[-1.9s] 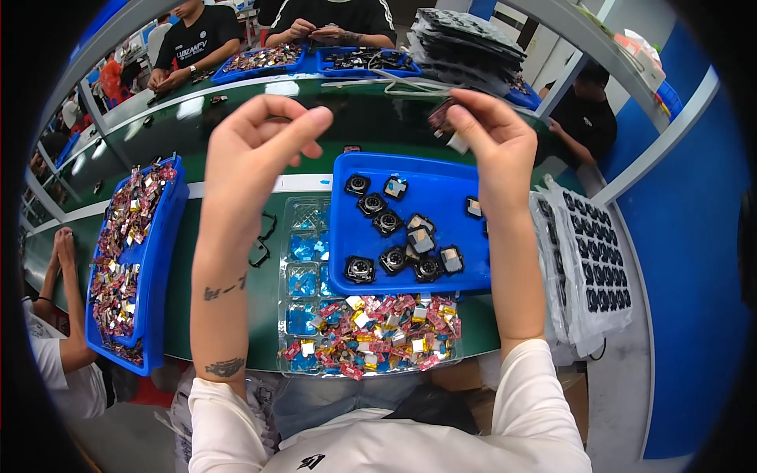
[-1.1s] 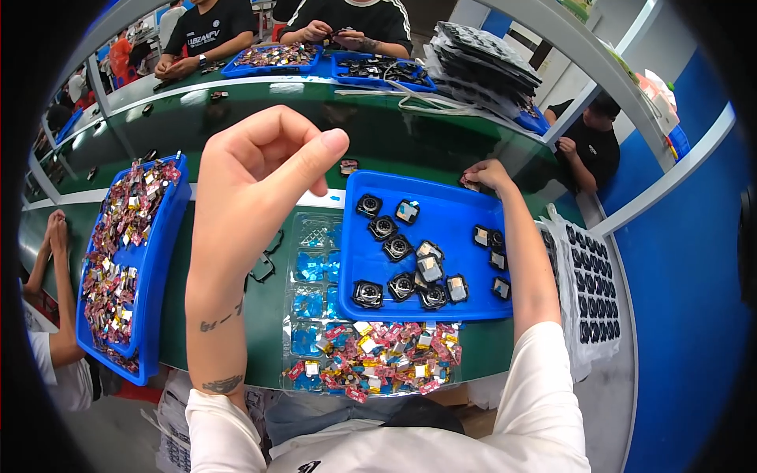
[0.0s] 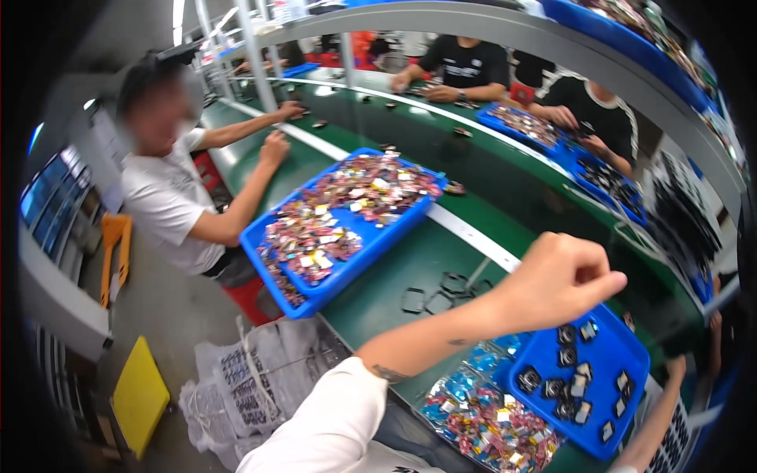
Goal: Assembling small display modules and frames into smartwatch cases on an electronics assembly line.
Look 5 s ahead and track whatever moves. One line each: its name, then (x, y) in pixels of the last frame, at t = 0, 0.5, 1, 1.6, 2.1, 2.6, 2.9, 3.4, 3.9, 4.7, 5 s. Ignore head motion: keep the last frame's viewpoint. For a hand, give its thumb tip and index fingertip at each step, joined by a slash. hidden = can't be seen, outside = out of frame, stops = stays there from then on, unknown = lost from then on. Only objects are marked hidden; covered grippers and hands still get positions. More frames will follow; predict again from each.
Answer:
red circuit board with battery: hidden hidden hidden (567, 335) (602, 329) (598, 329) (596, 328) (590, 326) (591, 324) (596, 319) (591, 318)
left hand: (617, 281)/(598, 290) (605, 212)/(589, 228) (632, 278)/(599, 300) (596, 309)/(586, 302) (595, 324)/(584, 326) (594, 330)/(600, 316) (594, 330)/(591, 319) (600, 343)/(594, 339) (603, 341)/(596, 338) (613, 336)/(604, 332) (609, 336)/(602, 332)
right hand: (661, 350)/(669, 340) (666, 309)/(671, 302) (440, 404)/(449, 392) (568, 340)/(578, 325) (609, 346)/(617, 344) (608, 342)/(610, 331) (615, 333)/(618, 325) (624, 345)/(612, 356) (627, 347)/(614, 347) (633, 338)/(622, 337) (622, 341)/(619, 339)

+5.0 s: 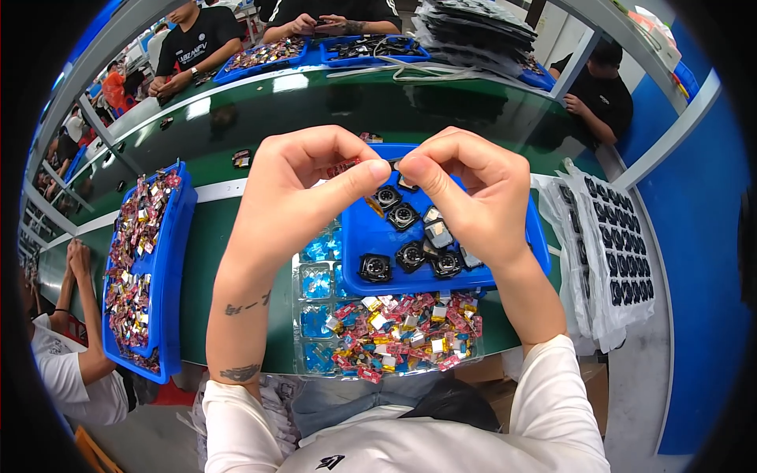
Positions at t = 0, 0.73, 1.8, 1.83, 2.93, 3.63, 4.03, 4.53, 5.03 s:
red circuit board with battery: (343, 169) (360, 173) (318, 196) (316, 195) (325, 168) (342, 181) (335, 178) (341, 179) (393, 148)
black smartwatch case: (375, 267) (375, 267) (371, 265) (371, 266) (428, 155) (403, 176) (394, 177) (394, 179) (414, 153)
left hand: (384, 169)/(376, 172) (390, 174)/(381, 178) (362, 164)/(352, 170) (361, 166)/(351, 172) (391, 173)/(385, 176) (386, 178)/(384, 180) (378, 170)/(377, 175) (382, 170)/(383, 171) (381, 164)/(371, 161)
right hand: (408, 161)/(407, 162) (412, 176)/(406, 172) (382, 263)/(386, 245) (378, 275)/(382, 254) (414, 148)/(414, 144) (394, 182)/(381, 158) (390, 179)/(373, 158) (396, 173)/(372, 153) (423, 143)/(406, 121)

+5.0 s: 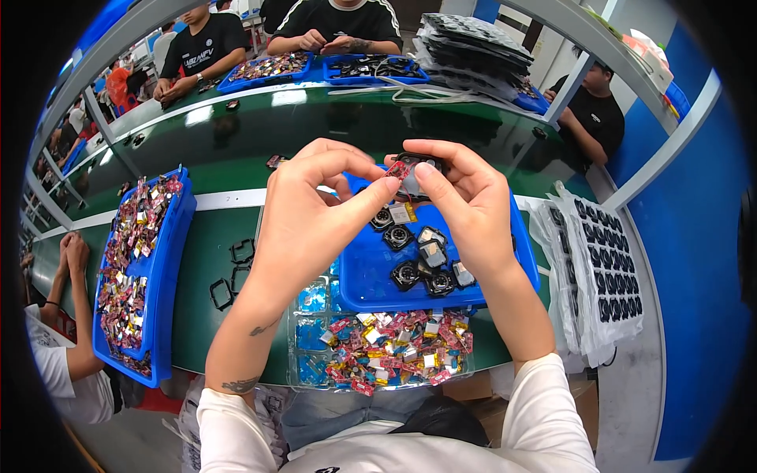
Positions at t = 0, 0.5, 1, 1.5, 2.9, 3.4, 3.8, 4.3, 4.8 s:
red circuit board with battery: (399, 170) (408, 175) (443, 127) (502, 173) (471, 169) stops
black smartwatch case: (416, 175) (425, 184) (456, 126) (509, 174) (475, 171) stops
red circuit board with battery: hidden hidden hidden hidden (342, 257) (377, 206) (375, 208) (371, 212) (349, 199)
red circuit board with battery: hidden hidden hidden hidden (337, 288) (382, 234) (381, 232) stops
left hand: (382, 183)/(373, 181) (403, 186)/(393, 185) (301, 110)/(295, 152) (242, 95)/(250, 159) (339, 186)/(327, 182) (362, 207)/(366, 189) (354, 194)/(357, 182) (351, 216)/(356, 202) (352, 200)/(350, 190)
right hand: (423, 166)/(408, 144) (419, 177)/(410, 152) (454, 123)/(450, 112) (508, 170)/(503, 174) (355, 268)/(331, 254) (381, 205)/(365, 182) (385, 204)/(377, 150) (380, 216)/(365, 197) (386, 208)/(374, 195)

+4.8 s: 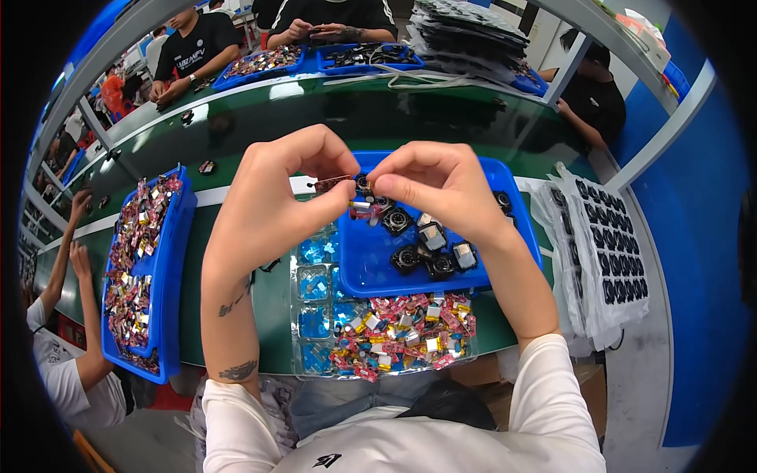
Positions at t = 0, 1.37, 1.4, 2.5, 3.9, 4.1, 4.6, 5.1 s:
red circuit board with battery: (343, 184) (376, 184) (376, 184) (343, 157) (353, 184) (351, 183) (358, 179) (397, 159)
black smartwatch case: (397, 220) (397, 220) (397, 220) (397, 220) (386, 187) (385, 186) (388, 186) (409, 162)
red circuit board with battery: (376, 210) (376, 256) stops
left hand: (345, 185)/(344, 175) (373, 178)/(367, 177) (374, 177)/(367, 177) (338, 145)/(341, 153) (370, 179)/(366, 179) (369, 179)/(364, 179) (370, 170)/(366, 169) (383, 172)/(378, 174)
right hand: (380, 192)/(368, 179) (406, 174)/(395, 171) (405, 175)/(393, 172) (438, 169)/(443, 161) (375, 189)/(364, 167) (377, 188)/(364, 167) (387, 172)/(367, 158) (403, 156)/(396, 137)

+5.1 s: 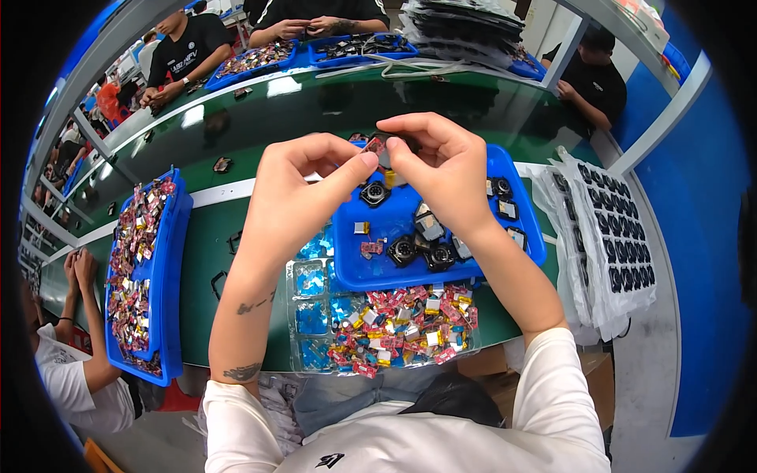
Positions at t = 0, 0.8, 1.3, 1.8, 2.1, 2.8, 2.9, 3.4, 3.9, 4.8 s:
red circuit board with battery: (375, 147) (398, 114) (480, 136) (397, 150) stops
black smartwatch case: (394, 150) (407, 111) (487, 136) (402, 152) stops
red circuit board with battery: hidden hidden hidden hidden (365, 319) (358, 156) (359, 154) (357, 148) (335, 156) (323, 169)
left hand: (370, 162)/(366, 164) (336, 123)/(325, 140) (255, 102)/(256, 140) (305, 79)/(302, 135) (318, 105)/(317, 154) (334, 180)/(329, 157) (330, 171)/(324, 152) (329, 156)/(324, 149) (333, 166)/(327, 146) (358, 167)/(353, 176)
right hand: (391, 144)/(383, 125) (410, 107)/(404, 98) (482, 132)/(480, 133) (382, 310)/(364, 301) (372, 326)/(373, 318) (367, 167)/(343, 123) (366, 166)/(348, 124) (378, 155)/(373, 130) (375, 160)/(360, 143) (378, 162)/(379, 169)

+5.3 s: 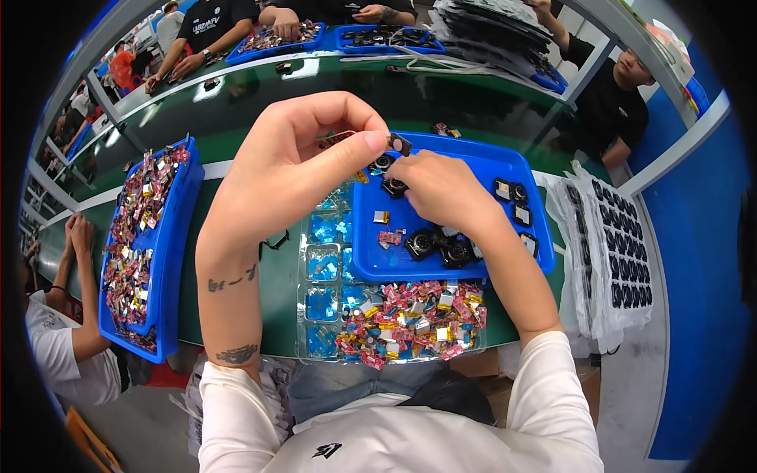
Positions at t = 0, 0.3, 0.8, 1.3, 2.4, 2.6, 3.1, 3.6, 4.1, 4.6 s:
red circuit board with battery: (343, 138) (346, 141) (342, 140) (347, 146) (361, 148) (380, 131) (406, 128) (400, 122) (498, 128) hidden
black smartwatch case: (395, 187) (404, 203) (385, 169) (396, 156) (399, 153) (410, 138) (427, 134) (418, 126) (506, 128) hidden
left hand: (385, 139)/(376, 147) (384, 137)/(377, 145) (382, 136)/(374, 141) (379, 141)/(377, 142) (381, 139)/(377, 134) (389, 136)/(386, 128) (402, 137)/(397, 138) (395, 132)/(366, 132) (355, 84)/(344, 118) (348, 72)/(349, 131)
right hand: (413, 196)/(396, 181) (414, 199)/(398, 189) (388, 171)/(376, 153) (394, 153)/(378, 131) (403, 141)/(383, 121) (415, 126)/(397, 110) (420, 128)/(412, 110) (424, 121)/(417, 105) (496, 121)/(495, 122) (430, 180)/(428, 177)

